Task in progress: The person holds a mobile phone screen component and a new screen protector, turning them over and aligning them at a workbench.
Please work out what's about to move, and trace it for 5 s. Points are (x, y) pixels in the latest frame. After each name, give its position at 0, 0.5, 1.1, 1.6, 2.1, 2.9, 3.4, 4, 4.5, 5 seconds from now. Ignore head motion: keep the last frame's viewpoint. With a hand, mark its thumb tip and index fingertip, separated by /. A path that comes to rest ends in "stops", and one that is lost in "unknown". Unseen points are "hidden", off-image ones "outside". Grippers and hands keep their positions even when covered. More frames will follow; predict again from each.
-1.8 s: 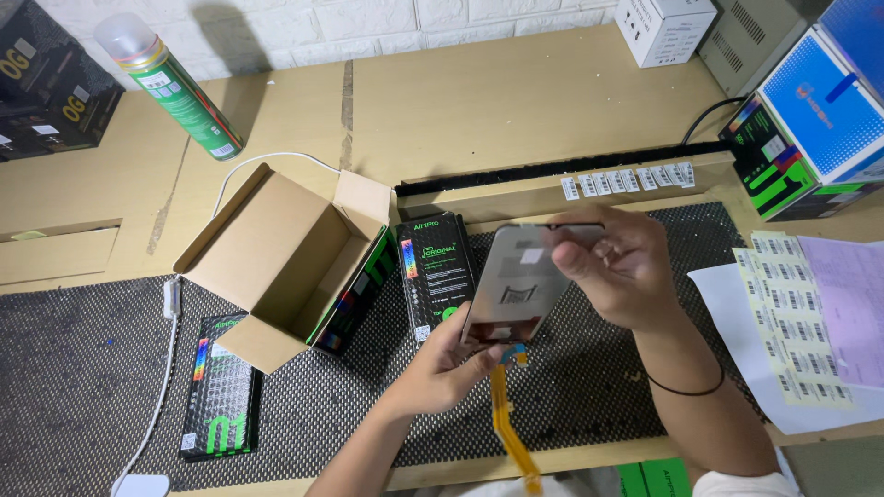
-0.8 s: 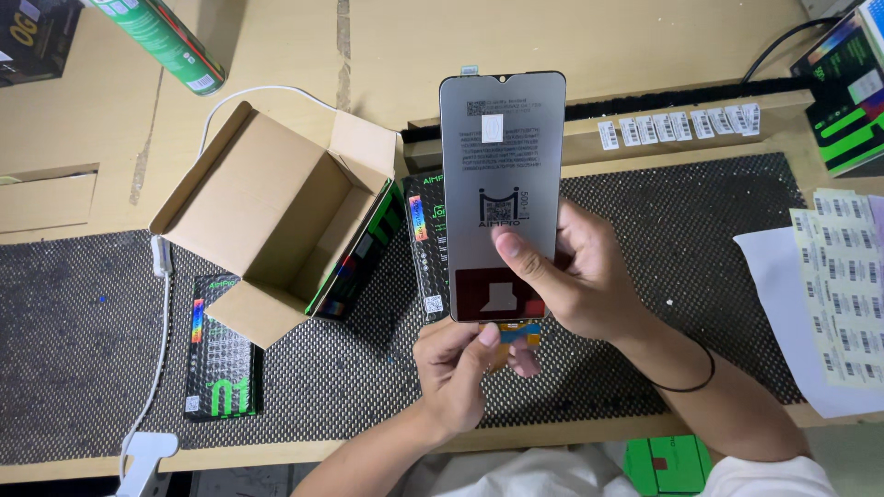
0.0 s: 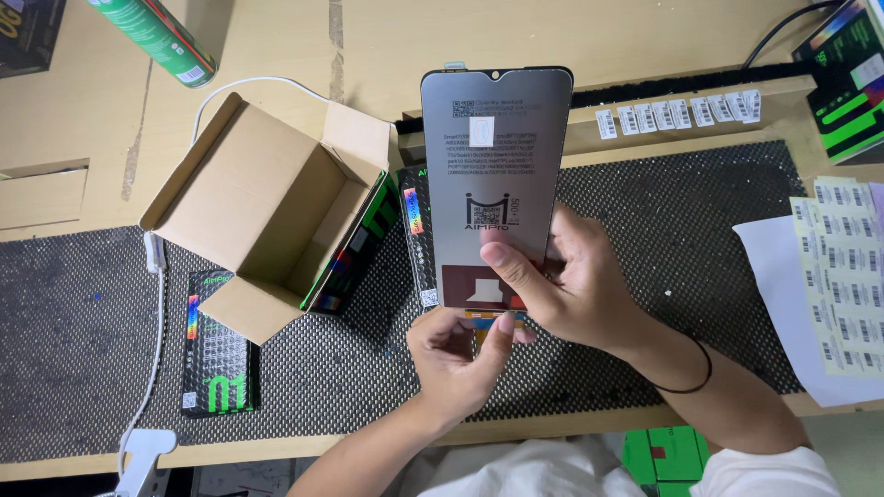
phone screen with orange flex cable: (493, 191) (493, 191) (496, 192) (640, 104) (616, 97) (592, 105) (559, 154) (478, 239) (464, 247) (442, 287)
left hand: (514, 316)/(514, 333) (515, 327)/(517, 331) (526, 331)/(518, 333) (552, 362)/(558, 310) (592, 425)/(588, 396) (581, 418)/(578, 390) (581, 495)/(574, 458) (513, 391)/(523, 455) (504, 384)/(520, 375) (462, 371)/(440, 328)
right hand: (491, 257)/(500, 237) (494, 257)/(494, 231) (498, 240)/(488, 206) (627, 144)/(624, 136) (607, 133)/(596, 112) (585, 131)/(579, 120) (561, 224)/(551, 200) (510, 311)/(487, 279) (507, 276)/(505, 302) (455, 266)/(463, 315)

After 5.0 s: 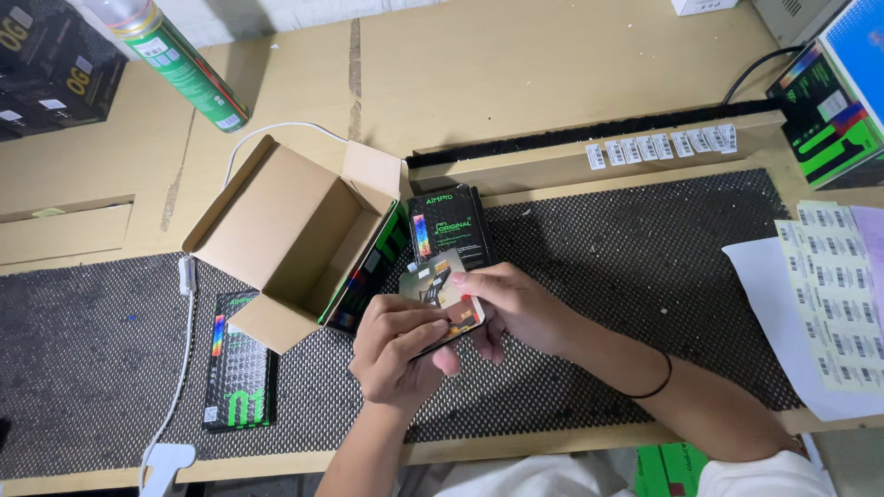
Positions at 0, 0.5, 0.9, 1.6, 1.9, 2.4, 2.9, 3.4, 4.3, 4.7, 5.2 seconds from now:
phone screen with orange flex cable: (442, 294) (482, 228) (455, 242) (560, 282) (539, 267) (445, 227) (434, 225) (442, 232) (459, 242) (456, 243) (450, 237)
clear AiMPro protective film: hidden hidden (458, 245) (560, 282) (539, 270) (486, 297) (558, 310) (579, 326) (591, 331) (591, 333) (569, 328)
left hand: (458, 361)/(439, 327) (471, 314)/(474, 297) (411, 312)/(395, 299) (553, 356)/(529, 310) (539, 339)/(537, 326) (479, 311)/(466, 287) (474, 312)/(452, 285) (487, 321)/(451, 293) (497, 326)/(465, 301) (495, 323)/(461, 299) (492, 320)/(456, 287)
right hand: (455, 279)/(463, 323) (497, 257)/(477, 248) (558, 219)/(557, 180) (627, 212)/(599, 170) (599, 200)/(591, 182) (556, 326)/(541, 317) (663, 252)/(656, 245) (687, 268)/(674, 257) (695, 278)/(685, 265) (695, 274)/(680, 269) (668, 285)/(661, 283)

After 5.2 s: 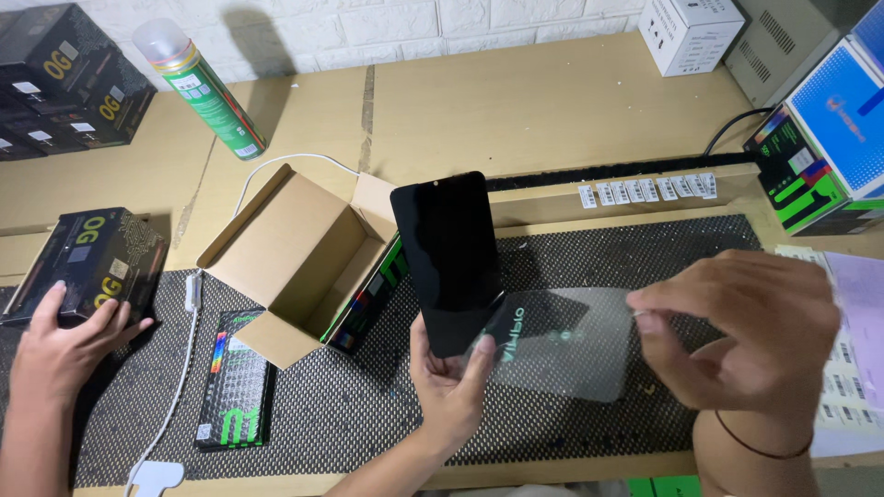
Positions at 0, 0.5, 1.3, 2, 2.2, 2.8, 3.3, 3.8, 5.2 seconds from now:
phone screen with orange flex cable: (450, 262) (464, 249) (499, 256) (474, 254) (485, 260) (511, 276) (536, 317) (534, 308) (499, 288)
clear AiMPro protective film: (555, 342) (447, 366) (503, 314) (474, 254) (485, 260) (511, 276) (536, 317) hidden hidden
small white barcode sticker: (587, 196) (587, 196) (587, 196) (587, 196) (587, 196) hidden hidden hidden (609, 178)
left hand: (487, 341)/(454, 309) (471, 334)/(450, 290) (469, 328)/(480, 306) (450, 335)/(445, 293) (456, 334)/(454, 291) (456, 337)/(471, 305) (483, 331)/(520, 323) (523, 361)/(522, 319) (503, 335)/(495, 298)
right hand: (642, 305)/(636, 303) (378, 449)/(390, 469) (535, 301)/(536, 325) (494, 340)/(470, 334) (487, 311)/(466, 313) (558, 223)/(534, 212) (593, 284)/(594, 274) (544, 260)/(532, 218) (593, 180)/(607, 189)

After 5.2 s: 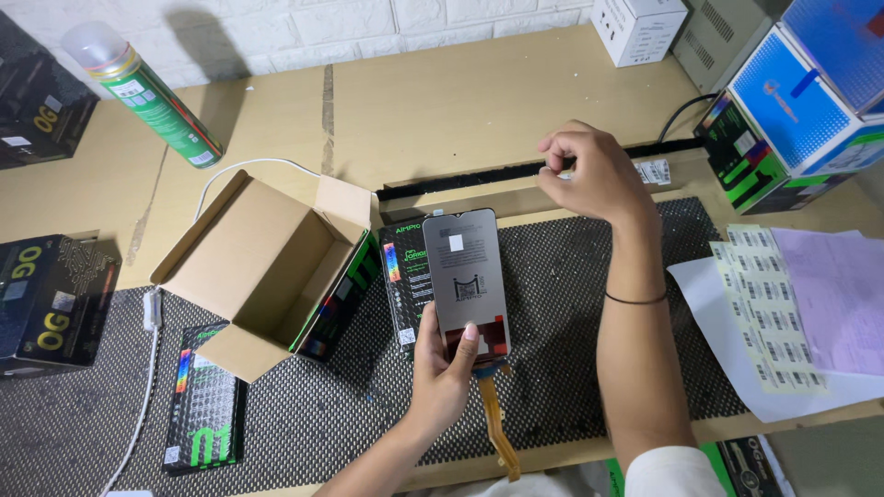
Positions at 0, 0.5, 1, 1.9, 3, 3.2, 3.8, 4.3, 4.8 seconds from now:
phone screen with orange flex cable: (467, 283) (436, 280) (430, 278) (419, 279) (513, 192) (503, 179) (479, 156) (402, 206) hidden
slim black and green AiMPro box: (406, 283) (406, 283) (406, 283) hidden (407, 281) (398, 278) (414, 283) (393, 288) (377, 274)
small white barcode sticker: (566, 168) (460, 269) (423, 287) (418, 282) (514, 191) (505, 178) (479, 156) hidden hidden
left hand: (473, 329)/(464, 293) (449, 326)/(435, 292) (447, 324)/(435, 298) (437, 322)/(422, 290) (361, 307)/(368, 250) (393, 281)/(362, 243) (446, 307)/(378, 257) (434, 295)/(336, 255) (338, 291)/(301, 249)
right hand: (552, 172)/(565, 179) (462, 286)/(454, 261) (427, 288)/(430, 279) (411, 292)/(410, 240) (524, 205)/(561, 90) (512, 189)/(561, 84) (484, 164)/(548, 80) (428, 224)/(420, 172) (401, 249)/(388, 219)

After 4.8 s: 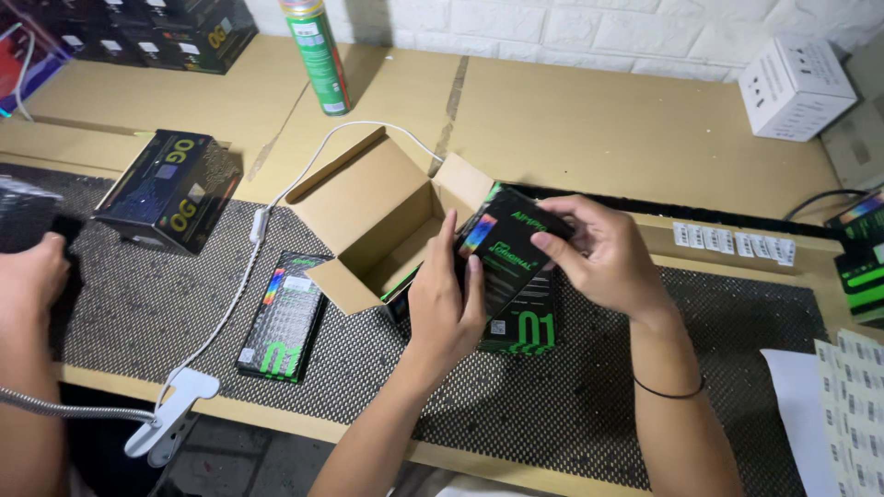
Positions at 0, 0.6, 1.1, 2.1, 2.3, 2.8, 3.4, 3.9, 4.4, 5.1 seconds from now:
slim black and green AiMPro box: (508, 255) (456, 236) (464, 234) (436, 258) stops
slim black and green AiMPro box: (525, 318) (525, 318) (533, 284) (607, 340) (615, 346) (565, 274) (567, 278) (552, 264) stops
phone screen with orange flex cable: hidden hidden hidden hidden hidden (705, 301) (602, 345) (644, 340) (591, 262) (608, 243)
left hand: (475, 258)/(456, 210) (429, 256)/(427, 229) (457, 250)/(440, 235) (574, 384)/(610, 312) (587, 393)/(620, 324) (585, 332)/(526, 256) (538, 273)/(526, 235) (604, 381)/(605, 347) (570, 347)/(572, 312) (571, 337)/(583, 370)
right hand: (541, 239)/(537, 208) (564, 220)/(567, 186) (555, 261)/(564, 261) (651, 347)/(633, 322) (643, 354)/(627, 336) (796, 285)/(769, 292) (643, 313)/(627, 313) (706, 325)/(683, 316) (588, 301)/(585, 248) (594, 272)/(607, 230)

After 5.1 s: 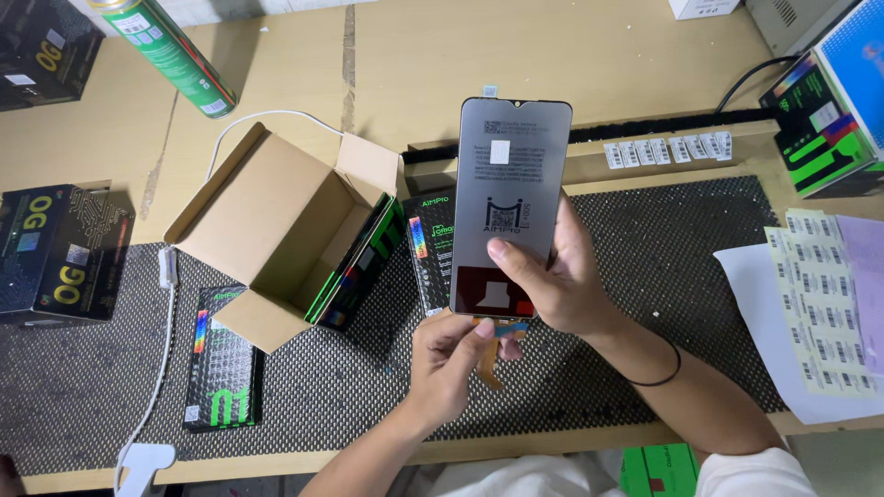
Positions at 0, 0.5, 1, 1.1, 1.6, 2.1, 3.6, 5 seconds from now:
phone screen with orange flex cable: (508, 207) (505, 217) (499, 218) (509, 214) (636, 147) (632, 121) (588, 140) (580, 145)
left hand: (491, 323)/(516, 351) (508, 328)/(514, 343) (520, 334)/(502, 353) (519, 337)/(518, 348) (537, 363)/(539, 316) (576, 405)/(584, 391) (551, 375)/(554, 339) (571, 426)/(571, 392)
right hand: (498, 246)/(505, 192) (495, 256)/(505, 205) (491, 264)/(497, 213) (501, 259)/(506, 201) (611, 188)/(642, 136) (611, 150)/(636, 103) (575, 167)/(592, 119) (569, 172)/(580, 129)

